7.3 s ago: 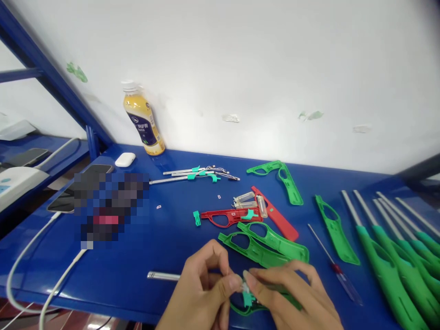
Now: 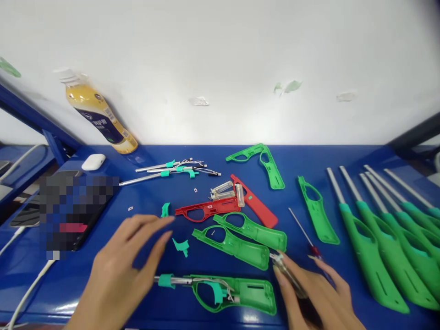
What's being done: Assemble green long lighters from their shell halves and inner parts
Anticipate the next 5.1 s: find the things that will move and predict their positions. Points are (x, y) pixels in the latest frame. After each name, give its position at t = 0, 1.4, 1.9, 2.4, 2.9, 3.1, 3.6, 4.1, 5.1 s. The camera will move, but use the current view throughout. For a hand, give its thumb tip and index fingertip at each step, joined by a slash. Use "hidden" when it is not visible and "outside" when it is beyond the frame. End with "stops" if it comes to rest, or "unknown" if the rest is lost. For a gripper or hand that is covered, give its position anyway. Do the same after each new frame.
green lighter body with metal tube: (214, 291) (223, 295) (224, 297) (228, 296) (229, 297) (230, 297) (231, 303) (228, 299) (232, 298)
clear gas tank: (289, 274) (247, 280) (246, 280) stops
left hand: (169, 235)/(174, 218) (215, 278)/(230, 276) (213, 283)/(230, 276) (213, 290)/(232, 280) (214, 291)/(231, 282) (214, 294)/(231, 282) (209, 294)/(232, 284) (210, 294)/(231, 281) (214, 295)/(229, 287)
right hand: (282, 273)/(280, 262) (257, 284)/(246, 272) (259, 283)/(244, 273) (257, 285)/(244, 278) (257, 285)/(243, 282) (259, 287)/(242, 281) (258, 286)/(240, 280) (256, 285)/(246, 277) (257, 286)/(246, 283)

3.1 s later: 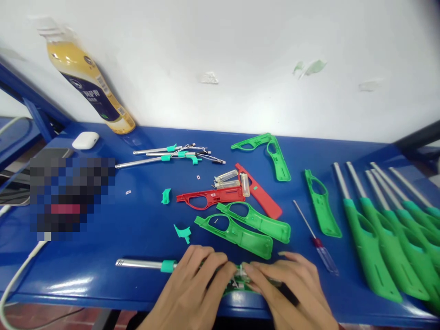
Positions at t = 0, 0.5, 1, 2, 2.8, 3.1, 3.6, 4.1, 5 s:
green lighter body with metal tube: (230, 283) (230, 288) (227, 284) (231, 283) (225, 279) (225, 278) (228, 270) (227, 272) (223, 269)
green shell half cover: (236, 236) (236, 236) (236, 236) (236, 236) (236, 236) (236, 236) (236, 236) (236, 236) (265, 230)
clear gas tank: (247, 273) (247, 274) (247, 270) (249, 272) (253, 273) (255, 272) stops
left hand: (217, 281)/(234, 270) (211, 281)/(233, 271) (211, 280)/(233, 268) (216, 281)/(231, 274) (223, 307)/(238, 283) (209, 293)/(240, 283) (210, 288)/(237, 277) (211, 288)/(239, 277) unknown
right hand: (261, 275)/(246, 269) (261, 274)/(244, 269) (260, 274)/(250, 266) (262, 275)/(250, 271) (273, 275)/(247, 266) (270, 272)/(246, 264) (255, 253)/(248, 237) (293, 252)/(284, 232) (300, 251)/(279, 230)

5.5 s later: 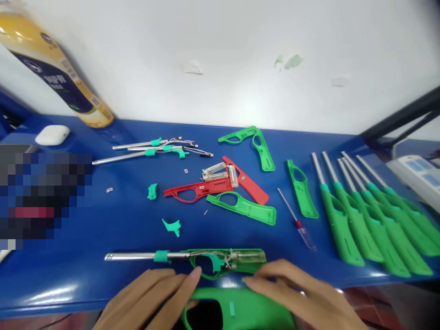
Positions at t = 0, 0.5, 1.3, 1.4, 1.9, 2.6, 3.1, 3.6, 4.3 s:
green lighter body with metal tube: (212, 261) (212, 261) (212, 265) (212, 265) (212, 265) (212, 266) (216, 258) (218, 268) (229, 265)
green shell half cover: (246, 246) (240, 278) (229, 262) (229, 262) (229, 260) (228, 259) (232, 263) (233, 274) (244, 272)

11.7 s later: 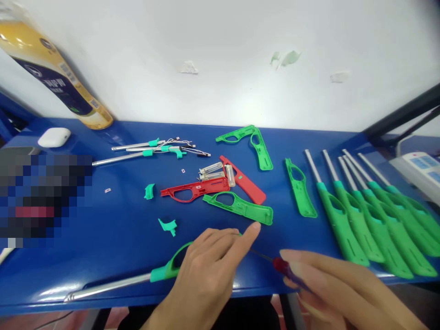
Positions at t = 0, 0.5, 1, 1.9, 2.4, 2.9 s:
green lighter body with metal tube: (176, 262) (175, 260) (168, 268) (166, 268) (166, 268) (169, 266)
green shell half cover: (184, 253) (224, 244) (215, 251) stops
red and clear handled screwdriver: hidden (270, 250) (256, 248) (250, 252) stops
left hand: (233, 252)/(256, 225) (238, 253)/(247, 228) (226, 257)/(233, 239) (225, 260)/(232, 239) (224, 261)/(232, 239) (224, 261)/(232, 243)

